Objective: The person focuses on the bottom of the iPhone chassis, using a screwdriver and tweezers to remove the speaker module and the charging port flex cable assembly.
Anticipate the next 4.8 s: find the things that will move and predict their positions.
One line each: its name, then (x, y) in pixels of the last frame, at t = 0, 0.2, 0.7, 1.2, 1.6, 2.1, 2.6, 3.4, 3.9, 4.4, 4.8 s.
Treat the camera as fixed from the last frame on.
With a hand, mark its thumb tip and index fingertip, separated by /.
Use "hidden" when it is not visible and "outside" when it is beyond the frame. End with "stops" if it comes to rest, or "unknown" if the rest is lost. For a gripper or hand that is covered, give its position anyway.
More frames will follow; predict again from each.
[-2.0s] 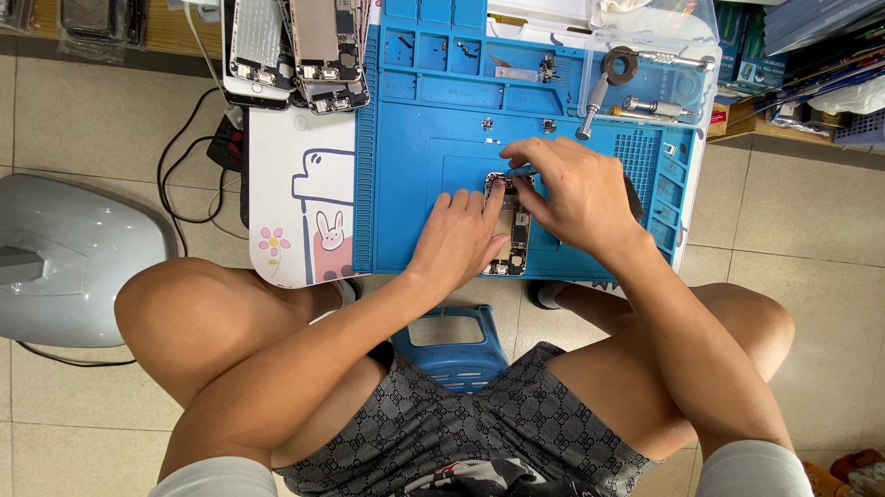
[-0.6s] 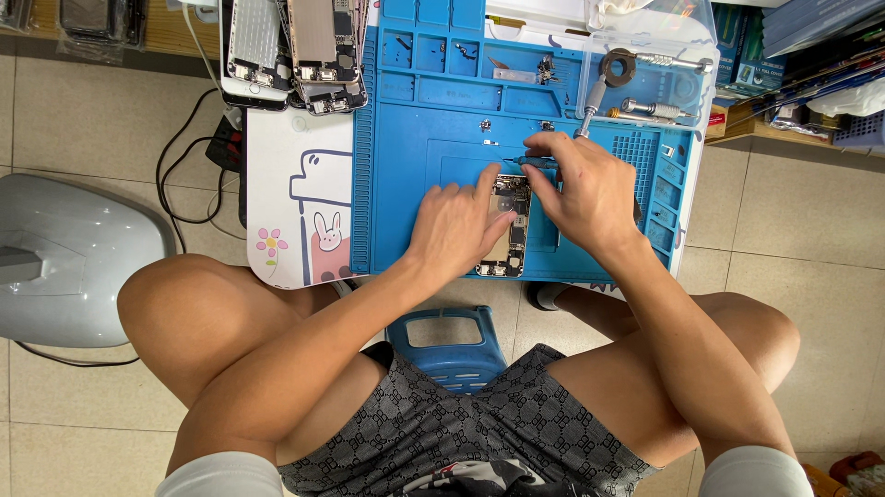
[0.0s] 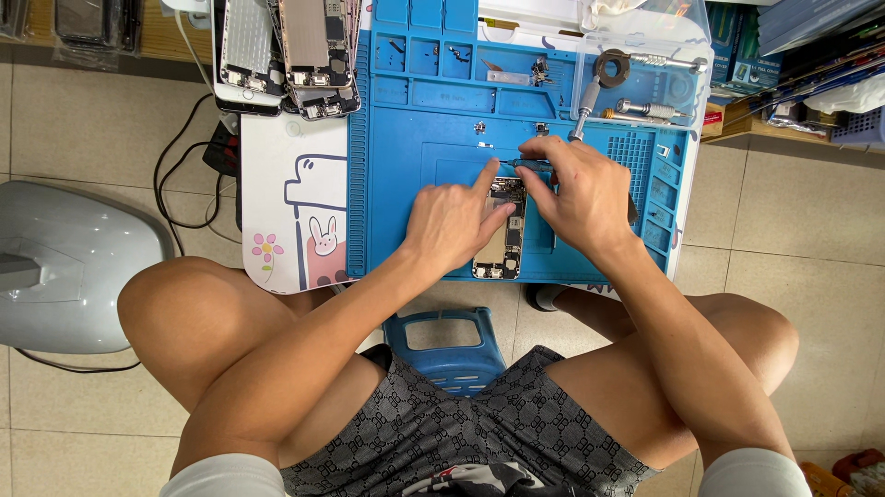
blue precision screwdriver: (531, 164) (532, 163) (643, 103) (625, 101) (615, 93) (616, 111) stops
curved metal tweezers: (555, 237) (555, 237) (555, 237) (555, 237) (555, 237) (555, 237) (549, 204) (579, 188) (555, 164) (542, 154) (540, 148)
left hand: (510, 200)/(492, 162) (509, 204)/(494, 163) (515, 212)/(500, 162) (516, 213)/(501, 160) (516, 216)/(503, 167) (510, 217)/(505, 173) (514, 216)/(503, 167) (511, 214)/(504, 166) (511, 219)/(501, 170) stops
right hand: (526, 168)/(526, 148) (527, 168)/(528, 147) (619, 93)/(622, 81) (621, 102)/(631, 90) (614, 101)/(624, 99) (587, 169)/(584, 167) (550, 197)/(547, 200) (545, 186)/(546, 177) (532, 160)/(534, 167) (522, 157)/(526, 164) (524, 149)/(527, 153)

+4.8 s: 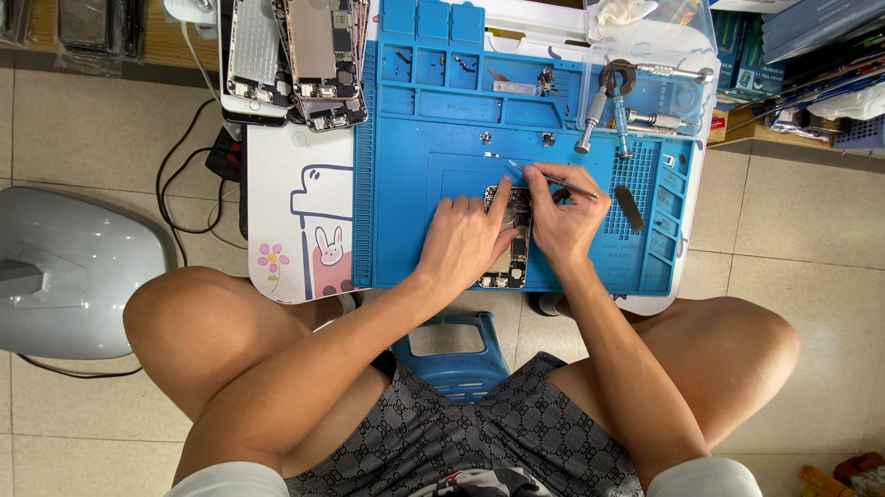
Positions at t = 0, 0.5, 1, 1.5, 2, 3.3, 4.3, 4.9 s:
curved metal tweezers: (556, 181) (536, 158) (533, 160) (534, 159) (534, 159) (558, 201) (560, 202) (560, 213)
left hand: (514, 235)/(505, 181) (509, 235)/(504, 180) (509, 238)/(504, 181) (508, 238)/(505, 181) (509, 237)/(505, 180) (508, 257)/(504, 199) stops
right hand: (530, 162)/(532, 166) (509, 143)/(513, 145) (507, 142)/(512, 143) (509, 142)/(513, 145) (509, 142)/(513, 145) (550, 185)/(542, 176) (562, 204)/(559, 199) (612, 139)/(630, 121)

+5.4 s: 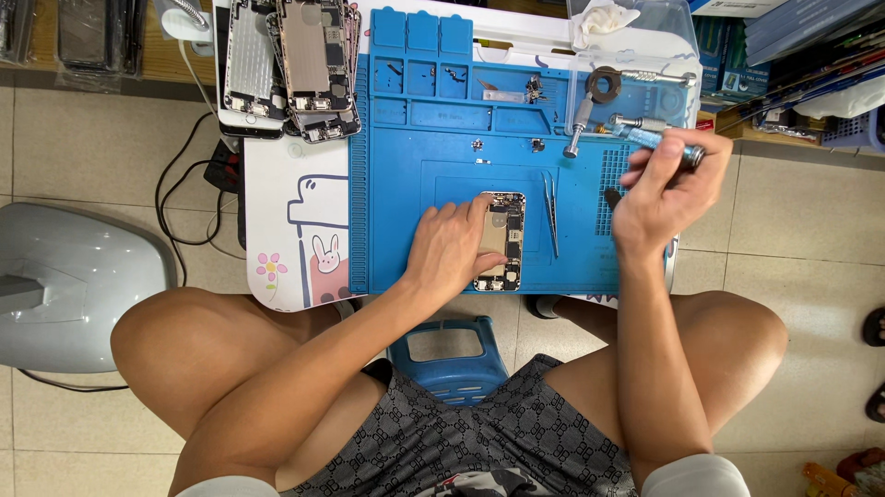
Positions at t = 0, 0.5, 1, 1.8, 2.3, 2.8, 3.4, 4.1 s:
blue precision screwdriver: (653, 141) (579, 187) (546, 182) (528, 184) (518, 183) (501, 181) (509, 194) (507, 187)
right hand: (678, 141)/(671, 139) (565, 174)/(586, 177) (531, 175)/(531, 181) (505, 181)/(513, 187) (498, 184)/(516, 159) (503, 175)/(501, 172) (507, 184)/(496, 169) (505, 182)/(504, 181)

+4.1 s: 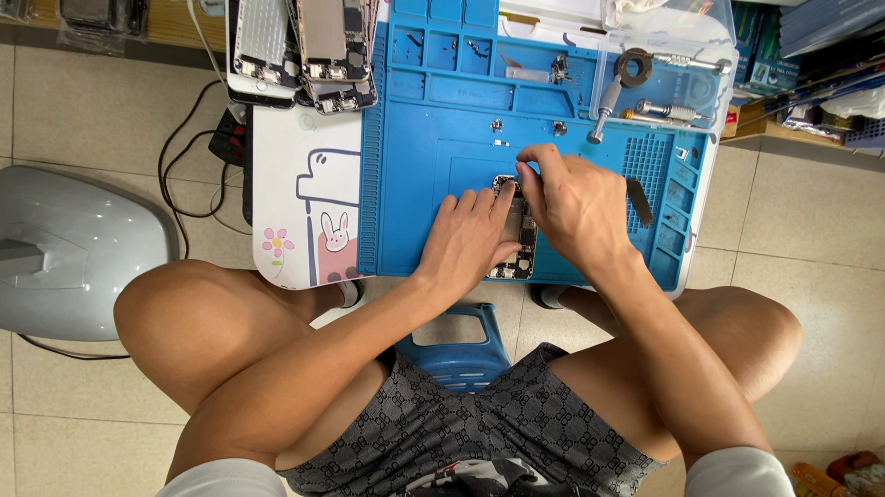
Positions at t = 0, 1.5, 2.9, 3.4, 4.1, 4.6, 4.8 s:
blue precision screwdriver: (531, 168) (556, 174) (641, 95) (642, 119) stops
silver-grey precision screwdriver: (606, 109) (606, 109) (606, 109) (624, 149) (545, 172) (537, 175) (526, 174)
right hand: (529, 164)/(528, 162) (546, 177)/(547, 162) (612, 122)/(600, 107) (628, 146)/(625, 136) (549, 166)/(553, 170) (529, 165)/(540, 163) (543, 161)/(537, 150)

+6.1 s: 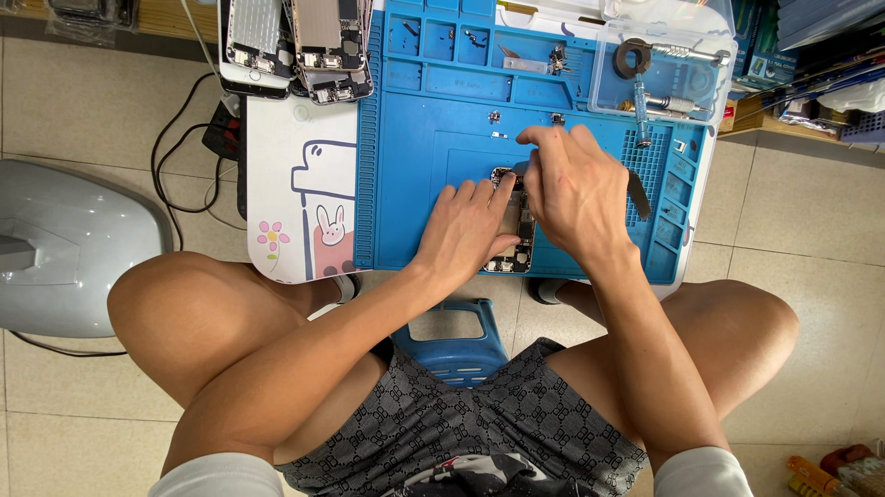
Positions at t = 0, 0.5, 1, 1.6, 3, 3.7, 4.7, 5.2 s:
silver-grey precision screwdriver: (523, 168) (521, 168) (524, 168) (540, 172) (537, 172) (538, 168) stops
right hand: (539, 153)/(523, 141) (532, 151)/(526, 144) (537, 155)/(527, 141) (523, 169)/(536, 144) (523, 161)/(524, 149) (527, 174)/(526, 152) stops

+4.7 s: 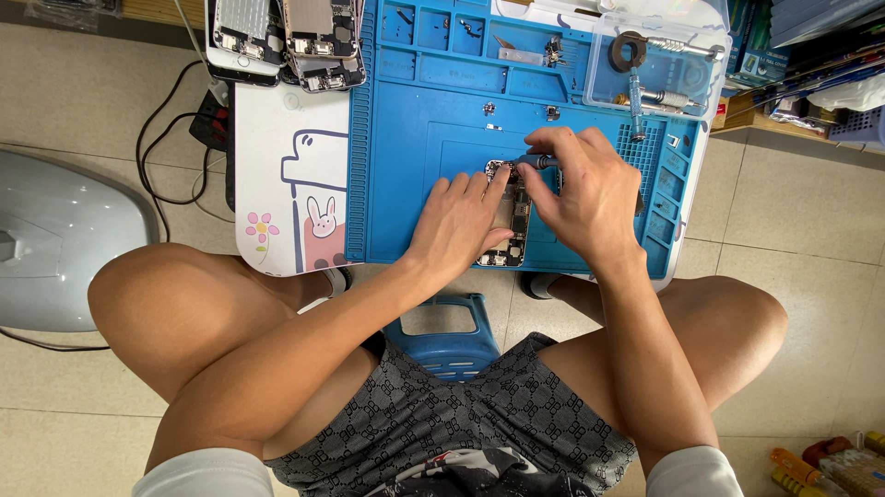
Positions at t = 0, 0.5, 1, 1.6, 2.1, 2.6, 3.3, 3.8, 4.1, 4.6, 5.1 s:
silver-grey precision screwdriver: (536, 162) (536, 161) (532, 163) (530, 156) (530, 159) (530, 156) (532, 156) (533, 159) (539, 157) (644, 100) (625, 100)
right hand: (524, 161)/(528, 142) (520, 162)/(528, 142) (523, 145)/(531, 142) (524, 146)/(523, 132) (529, 143)/(529, 139) (519, 146)/(520, 133) (525, 157)/(528, 140) (530, 164)/(530, 156) (531, 161)/(535, 152) (632, 92)/(641, 76) (618, 86)/(628, 80)

